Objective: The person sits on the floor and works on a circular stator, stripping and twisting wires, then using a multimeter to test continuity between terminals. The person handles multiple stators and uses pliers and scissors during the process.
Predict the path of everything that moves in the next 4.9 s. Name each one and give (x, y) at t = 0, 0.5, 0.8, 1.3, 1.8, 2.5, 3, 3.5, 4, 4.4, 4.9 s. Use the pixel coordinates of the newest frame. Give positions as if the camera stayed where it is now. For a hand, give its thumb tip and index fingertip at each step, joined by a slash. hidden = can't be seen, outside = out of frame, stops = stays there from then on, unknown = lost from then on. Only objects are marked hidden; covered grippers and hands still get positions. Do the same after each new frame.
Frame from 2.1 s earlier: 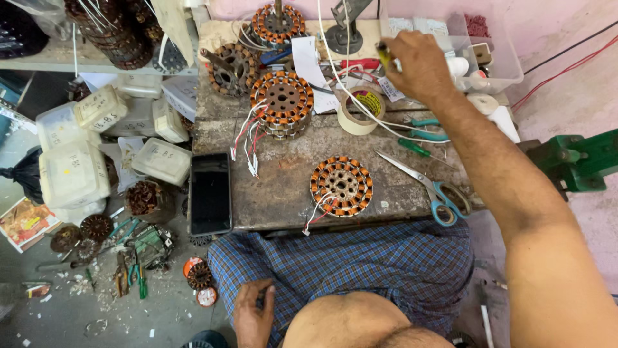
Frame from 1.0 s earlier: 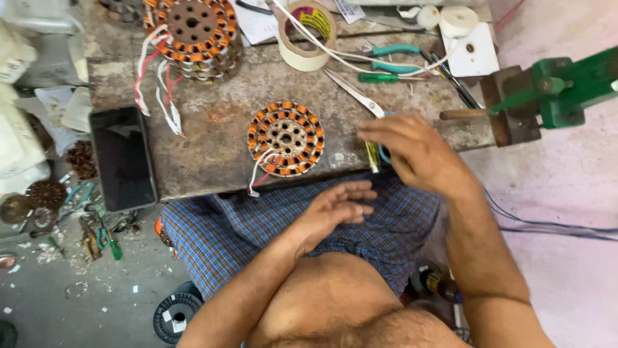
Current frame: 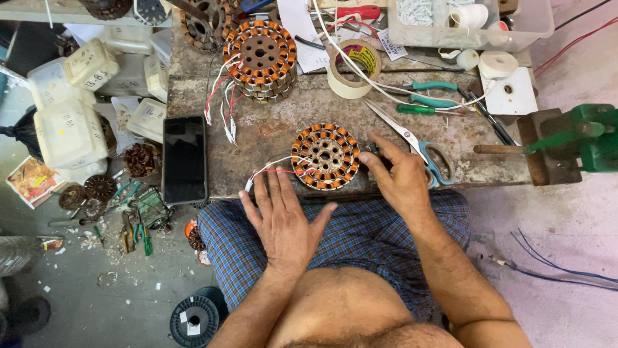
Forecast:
copper-wound stator with red and white leads: (325, 157) (323, 146) (338, 133) (352, 133) (328, 128) (320, 129) stops
yellow lighter: (374, 152) (366, 150) (369, 146) (376, 136) (383, 126) (364, 128) (353, 131) (352, 131) (349, 130) stops
left hand: (334, 205)/(277, 169) (341, 182)/(284, 142) (352, 177)/(316, 124) (369, 180)/(344, 105) (356, 170)/(307, 90) (354, 168)/(293, 93) (349, 171)/(287, 93) (351, 174)/(288, 93) stops
right hand: (361, 156)/(371, 133) (358, 149)/(362, 131) (364, 148)/(364, 130) (367, 150)/(368, 131) (377, 128)/(371, 119) (369, 112)/(361, 122) (361, 117)/(352, 134) (361, 119)/(351, 134) (361, 119)/(353, 138) (358, 116)/(353, 135) (356, 117)/(347, 131)

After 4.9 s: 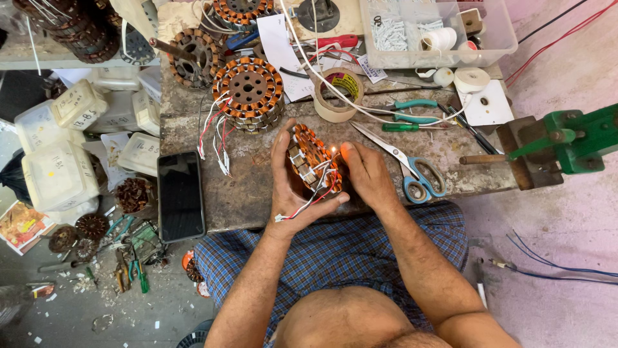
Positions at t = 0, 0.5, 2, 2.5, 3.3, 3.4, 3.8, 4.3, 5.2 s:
copper-wound stator with red and white leads: (314, 159) (313, 159) (314, 175) (321, 182) (327, 188) (327, 188) (335, 183) stops
yellow lighter: (339, 158) (339, 158) (346, 65) (337, 61) stops
left hand: (349, 200)/(286, 132) (347, 199)/(285, 132) (336, 215)/(283, 146) (330, 226)/(288, 168) (339, 306)/(327, 289) (348, 321)/(333, 312) (352, 192)/(350, 183) (353, 194)/(351, 185) (355, 194)/(352, 188)
right hand: (348, 144)/(341, 157) (348, 145)/(345, 163) (349, 54)/(354, 25) (361, 169)/(349, 146) (355, 190)/(363, 185) (362, 186)/(367, 186) (371, 176)/(372, 191) (364, 195)/(371, 176) (365, 194)/(371, 185)

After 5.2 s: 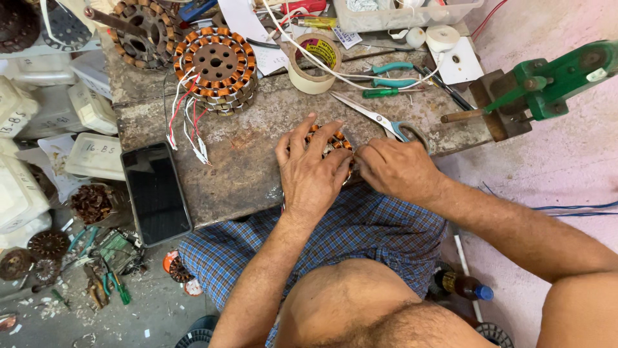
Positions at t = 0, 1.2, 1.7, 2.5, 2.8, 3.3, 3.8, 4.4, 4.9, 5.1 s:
right hand: (359, 162)/(364, 152) (363, 167)/(365, 154) (363, 153)/(370, 157) (361, 165)/(367, 152) (359, 148)/(367, 162) (358, 162)/(364, 153) (359, 164)/(363, 153) (357, 152)/(368, 152) (362, 140)/(371, 162) (358, 158)/(361, 146)

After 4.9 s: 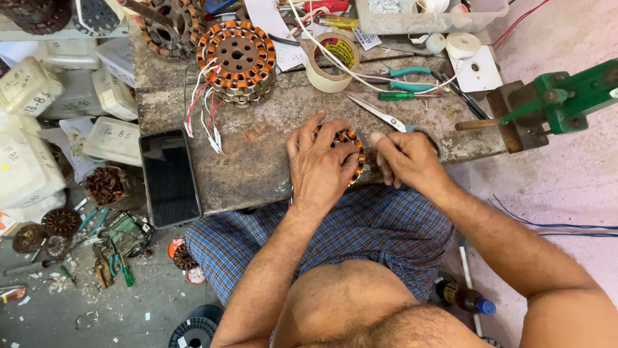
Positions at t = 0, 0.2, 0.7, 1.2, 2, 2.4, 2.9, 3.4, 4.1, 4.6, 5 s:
right hand: (374, 139)/(380, 162) (369, 157)/(372, 145) (366, 155)/(373, 151) (364, 149)/(380, 152) (363, 154)/(380, 150) (367, 141)/(380, 160) (362, 158)/(369, 151) (365, 148)/(376, 160) (367, 152)/(378, 153) (370, 157)/(378, 151) (365, 155)/(375, 152)

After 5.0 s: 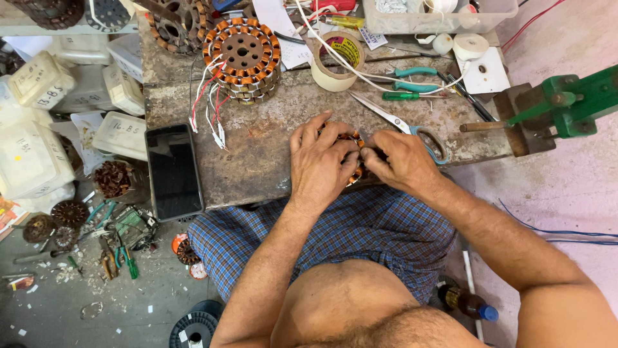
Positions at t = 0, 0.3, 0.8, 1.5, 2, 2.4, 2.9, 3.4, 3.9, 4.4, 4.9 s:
blue-handled scissors: (402, 126) (402, 126) (410, 126) (427, 168) (397, 188) (396, 189) (400, 189) (410, 145) (423, 144) stops
left hand: (355, 158)/(353, 151) (355, 157)/(355, 152) (344, 154)/(359, 146) (361, 153)/(357, 147) (361, 153)/(358, 146) (359, 154)/(358, 147) (360, 153)/(358, 150) (318, 158)/(299, 128) (320, 176)/(305, 150) (318, 150)/(316, 145) (307, 140)/(307, 142)
right hand: (367, 154)/(377, 151) (367, 147)/(384, 155) (419, 159)/(424, 139) (425, 210)/(429, 165) (399, 232)/(401, 186) (396, 233)/(398, 187) (398, 230)/(400, 186) (424, 185)/(410, 147) (360, 192)/(373, 169) (360, 185)/(373, 167) (358, 184)/(371, 167)

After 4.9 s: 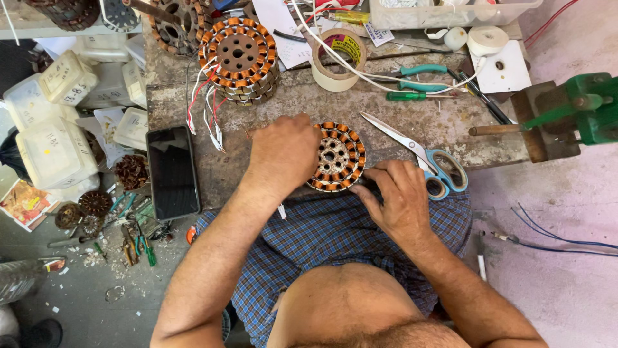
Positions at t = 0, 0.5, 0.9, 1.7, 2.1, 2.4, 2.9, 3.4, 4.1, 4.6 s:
left hand: (302, 143)/(302, 145) (312, 152)/(312, 144) (293, 183)/(282, 164) (311, 274)/(312, 260) (278, 244)/(272, 232) (251, 163)/(245, 159) (264, 171)/(252, 163) (246, 176)/(235, 174) (295, 254)/(291, 248) (319, 259)/(317, 247)
right hand: (354, 190)/(367, 173) (354, 191)/(369, 172) (360, 200)/(373, 176) (385, 233)/(389, 218) (403, 214)/(398, 186) unknown

